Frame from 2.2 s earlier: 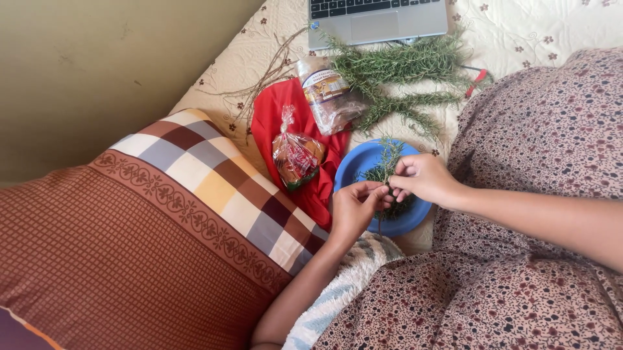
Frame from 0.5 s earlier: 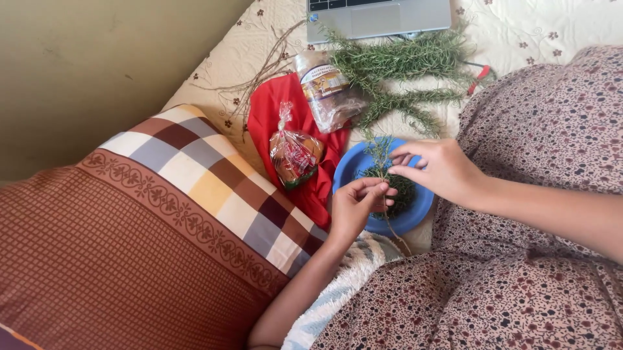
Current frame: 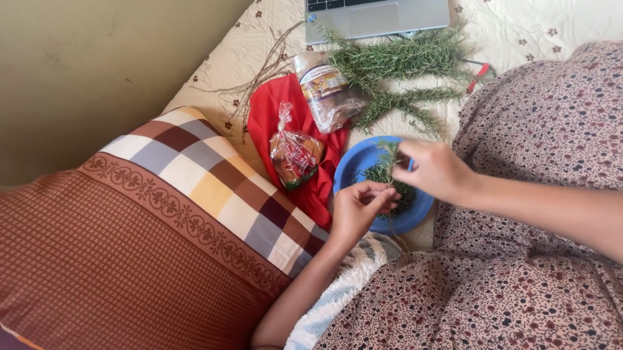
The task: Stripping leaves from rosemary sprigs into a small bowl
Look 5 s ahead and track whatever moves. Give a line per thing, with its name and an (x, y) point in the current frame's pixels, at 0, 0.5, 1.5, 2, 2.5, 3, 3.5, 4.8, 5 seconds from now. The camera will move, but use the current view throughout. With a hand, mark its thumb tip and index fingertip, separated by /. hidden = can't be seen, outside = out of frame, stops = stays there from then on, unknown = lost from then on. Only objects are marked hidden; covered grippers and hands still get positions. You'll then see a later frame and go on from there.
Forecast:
long rosemary sprig with woody stem: (389, 182) (384, 181) (390, 180) (379, 176) (376, 174) (380, 169) (379, 163) (359, 141) (359, 141)
short rosemary side shoot: hidden hidden hidden hidden hidden hidden hidden (432, 156) (404, 180)
left hand: (394, 192)/(389, 188) (384, 183)/(389, 181) (389, 188)/(397, 188) (382, 185)/(388, 184) (384, 186)/(388, 184) (386, 181)/(387, 178) (383, 175)/(387, 173) (362, 175)/(352, 151) (383, 170)/(378, 155)
right hand: (391, 167)/(397, 165) (403, 163)/(403, 158) (401, 147)/(397, 143) (397, 143)/(393, 142) (397, 144)/(393, 140) (411, 150)/(401, 144) (404, 135)/(395, 126) (436, 159)/(433, 136) (407, 170)/(406, 154)

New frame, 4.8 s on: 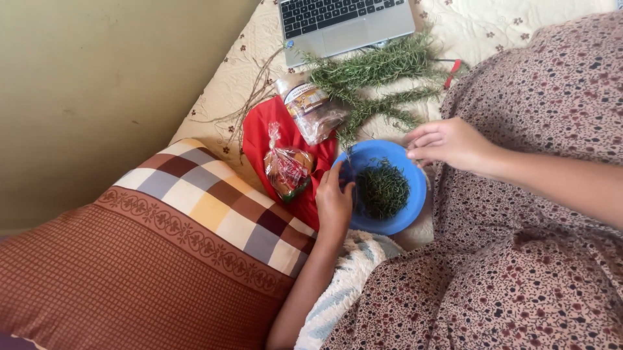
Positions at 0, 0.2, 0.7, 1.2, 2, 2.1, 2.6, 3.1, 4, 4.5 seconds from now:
short rosemary side shoot: (408, 158) (386, 184) (358, 175) (355, 173) (360, 176) (361, 175) (362, 176) (366, 178) (383, 188) (392, 198)
left hand: (352, 185)/(339, 164) (366, 178)/(359, 165) (360, 184)/(356, 178) (356, 184)/(352, 179) (359, 186)/(356, 179) (360, 185)/(357, 178) (360, 185)/(358, 179) (365, 189)/(360, 179) (380, 198)/(376, 186) (387, 210)/(387, 200)
right hand: (410, 161)/(408, 140) (386, 175)/(385, 161) (372, 130)/(373, 134) (369, 143)/(378, 141) (427, 165)/(433, 160) (427, 163)/(435, 160) (423, 158)/(429, 154) (391, 185)/(387, 184) (392, 183)/(386, 179) (393, 174)/(394, 177)

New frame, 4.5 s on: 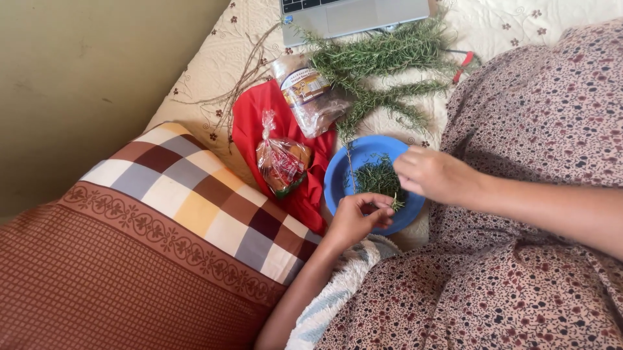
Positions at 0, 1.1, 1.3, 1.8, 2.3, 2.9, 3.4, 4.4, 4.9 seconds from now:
short rosemary side shoot: (396, 199) (389, 192) (385, 188) (383, 189) (388, 193) (387, 183) (389, 184) (387, 183) (384, 176)
left hand: (391, 212)/(391, 200) (386, 204)/(383, 188) (385, 201)/(380, 185) (387, 199)/(378, 179) (389, 207)/(381, 194) (387, 199)/(382, 192) (387, 198)/(384, 193) (385, 195)/(383, 192) (380, 191)/(380, 187)
right hand: (400, 174)/(400, 176) (395, 186)/(396, 188) (400, 172)/(399, 171) (394, 193)/(390, 192) (394, 196)/(393, 192) (395, 179)/(387, 173) (395, 181)/(391, 181) (393, 186)/(388, 186) (401, 171)/(394, 176)

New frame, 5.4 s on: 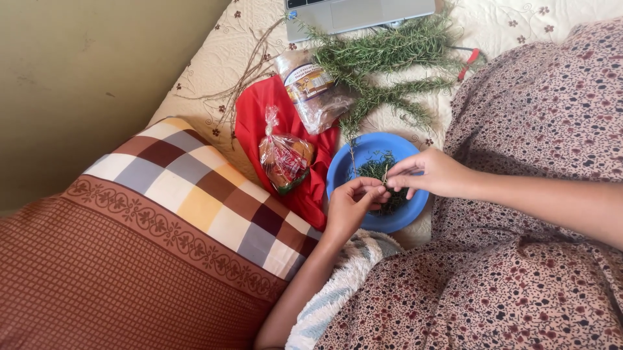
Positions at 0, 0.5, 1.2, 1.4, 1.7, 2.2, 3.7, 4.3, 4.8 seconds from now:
short rosemary side shoot: (386, 180) (394, 186) (386, 178) (386, 176) (382, 174) (383, 172) (307, 94) hidden hidden
left hand: (384, 189)/(381, 185) (390, 198)/(388, 194) (387, 192)/(383, 186) (386, 191)/(382, 185) (377, 184)/(378, 181) (377, 185)/(382, 182) (356, 186)/(350, 179) (357, 182)/(350, 178) (357, 181)/(353, 174)
right hand: (391, 185)/(388, 179) (401, 182)/(401, 184) (395, 187)/(393, 181) (397, 176)/(393, 178) (396, 187)/(390, 184) (397, 177)/(380, 153) (324, 92)/(319, 88) (357, 60)/(365, 70) (431, 112)/(429, 113)

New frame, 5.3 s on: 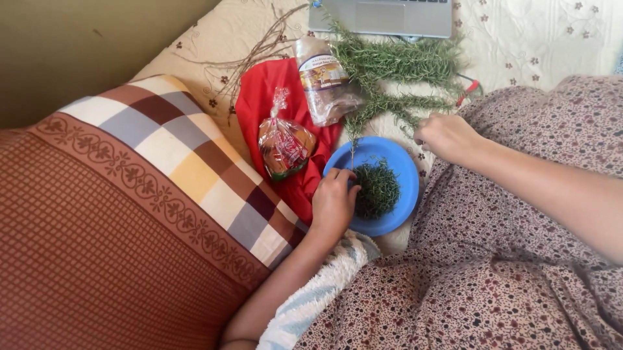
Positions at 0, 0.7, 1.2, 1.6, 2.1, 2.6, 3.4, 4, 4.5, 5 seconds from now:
long rosemary sprig with woody stem: (353, 143) (353, 143) (353, 143) (353, 143) (353, 143) (353, 143) (356, 139) (400, 184) (397, 198) (391, 200)
short rosemary side shoot: hidden hidden hidden (398, 140) (245, 48) (243, 47) hidden hidden hidden hidden
left hand: (356, 188)/(351, 180) (358, 189)/(351, 181) (360, 188)/(351, 181) (358, 186)/(351, 178) (358, 186)/(348, 179) (357, 184)/(347, 178) (349, 178)/(348, 163) (396, 211)/(400, 195) (395, 191)/(394, 188) (391, 188)/(386, 191)
right hand: (427, 148)/(427, 142) (425, 145)/(428, 145) (421, 142)/(421, 142) (403, 140)/(397, 137) (252, 46)/(250, 47) (243, 47)/(241, 44) (421, 174)/(408, 160) (416, 172)/(415, 166) (412, 191)/(408, 182) (398, 199)/(395, 191)

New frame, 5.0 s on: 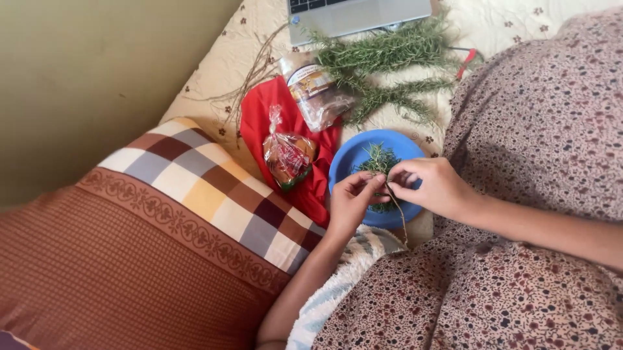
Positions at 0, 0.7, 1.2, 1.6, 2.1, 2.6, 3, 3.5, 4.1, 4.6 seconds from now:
long rosemary sprig with woody stem: (388, 188) (388, 187) (389, 186) (388, 186) (391, 186) (390, 190) (357, 183) (352, 184) (359, 183) (358, 183)
left hand: (383, 176)/(380, 179) (377, 174)/(380, 175) (379, 176)/(374, 177) (383, 179)/(379, 174) (380, 177)/(378, 174) (385, 177)/(383, 181) (358, 164)/(360, 171) (363, 167)/(364, 166) (381, 174)/(379, 170) (373, 170)/(375, 170)
right hand: (392, 185)/(388, 178) (394, 169)/(389, 166) (390, 185)/(385, 176) (392, 177)/(388, 167) (392, 178)/(388, 171) (388, 185)/(386, 177) (386, 197)/(383, 190) (394, 178)/(387, 170) (388, 181)/(384, 179) (388, 174)/(383, 172)

